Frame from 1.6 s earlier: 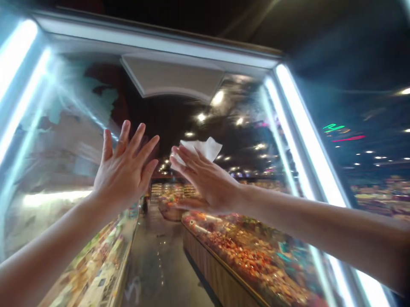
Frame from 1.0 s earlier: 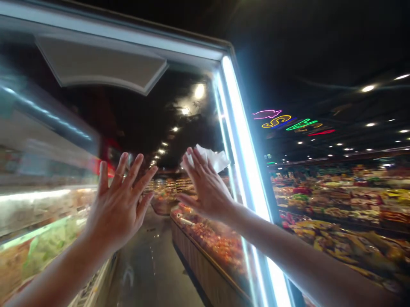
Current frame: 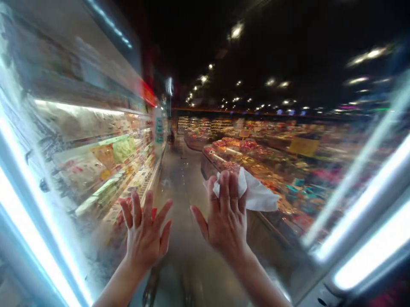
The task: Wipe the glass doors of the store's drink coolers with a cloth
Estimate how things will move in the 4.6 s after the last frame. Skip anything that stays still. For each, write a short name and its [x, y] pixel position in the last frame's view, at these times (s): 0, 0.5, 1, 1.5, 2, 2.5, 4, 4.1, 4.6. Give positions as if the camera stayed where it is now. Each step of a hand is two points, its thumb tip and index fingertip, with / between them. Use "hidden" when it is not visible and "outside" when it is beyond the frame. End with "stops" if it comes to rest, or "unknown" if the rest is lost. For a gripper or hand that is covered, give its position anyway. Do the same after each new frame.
white wiping cloth: [249, 191] [194, 221] [178, 200] [196, 226] [254, 218] [299, 241] [149, 151] [142, 139] [111, 100]
glass cooler door with lit frame: [205, 145] [189, 144] [178, 142] [176, 143] [180, 150] [185, 152] [181, 135] [180, 132] [180, 116]
left hand: [167, 222]/[169, 203] [147, 217]/[143, 197] [131, 216]/[123, 196] [147, 225]/[144, 209] [187, 235]/[196, 219] [196, 233]/[208, 218] [110, 190]/[94, 171] [110, 186]/[92, 167] [114, 181]/[92, 161]
right hand: [193, 215]/[210, 190] [156, 221]/[165, 198] [139, 217]/[146, 197] [159, 225]/[169, 202] [204, 231]/[225, 213] [248, 231]/[281, 214] [120, 190]/[113, 162] [118, 182]/[107, 153] [103, 157]/[84, 130]

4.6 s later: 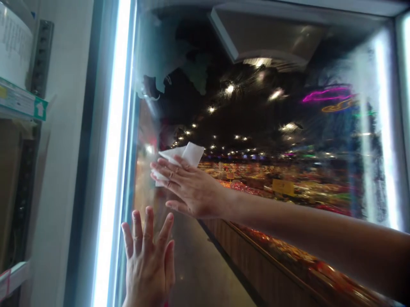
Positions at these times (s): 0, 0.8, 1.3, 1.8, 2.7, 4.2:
white wiping cloth: [180, 159] [248, 189] [307, 167] [314, 190] [269, 224] [274, 267]
glass cooler door with lit frame: [253, 175] [230, 169] [235, 168] [244, 166] [243, 184] [222, 193]
left hand: [168, 240]/[170, 217] [214, 238]/[219, 211] [260, 235]/[267, 207] [276, 239]/[279, 210] [216, 266]/[225, 237] [211, 282]/[220, 253]
right hand: [165, 211]/[151, 184] [240, 239]/[222, 203] [282, 229]/[271, 186] [307, 241]/[293, 194] [254, 288]/[242, 229] [236, 299]/[249, 256]

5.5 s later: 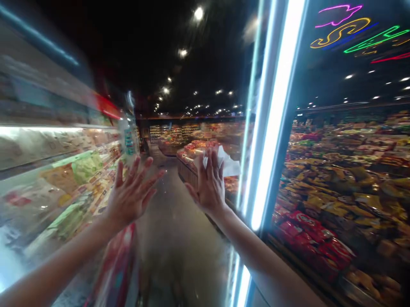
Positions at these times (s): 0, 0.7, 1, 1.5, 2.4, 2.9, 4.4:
white wiping cloth: [222, 162] [117, 156] [125, 193] [164, 195] [221, 177] [218, 113] [46, 19]
glass cooler door with lit frame: [131, 149] [153, 146] [157, 157] [145, 162] [122, 151] [124, 156] [138, 141]
left hand: [155, 192]/[164, 174] [72, 198]/[61, 179] [82, 223]/[74, 206] [115, 230]/[115, 215] [173, 206]/[180, 191] [164, 163]/[173, 146] [48, 101]/[42, 71]
right hand: [183, 191]/[200, 164] [89, 206]/[80, 178] [101, 237]/[92, 213] [139, 233]/[133, 210] [199, 197]/[203, 172] [184, 156]/[187, 124] [25, 74]/[21, 20]

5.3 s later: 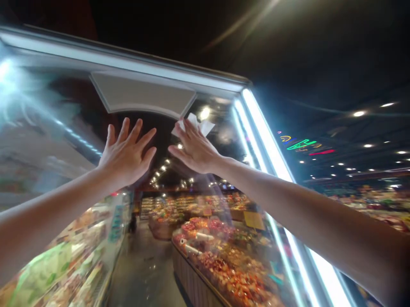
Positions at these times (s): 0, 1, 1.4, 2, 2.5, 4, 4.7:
white wiping cloth: [195, 127] [220, 146] [202, 151] [162, 196] [199, 191] outside outside
glass cooler door with lit frame: [141, 222] [150, 223] [123, 240] [120, 248] [125, 249] [137, 256] [168, 253]
left hand: [155, 146]/[154, 129] [190, 155]/[189, 137] [153, 170]/[156, 149] [107, 211]/[118, 182] [123, 230]/[133, 197] outside outside
right hand: [174, 144]/[179, 119] [199, 167]/[199, 134] [174, 183]/[181, 146] [137, 239]/[147, 181] [155, 245]/[169, 193] outside/[192, 306] outside

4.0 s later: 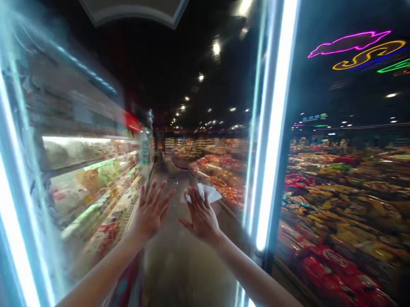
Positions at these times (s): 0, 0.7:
white wiping cloth: [204, 194] [149, 212]
glass cooler door with lit frame: [151, 162] [171, 162]
left hand: [168, 205]/[174, 189] [119, 218]/[117, 201]
right hand: [176, 212]/[184, 186] [124, 226]/[128, 202]

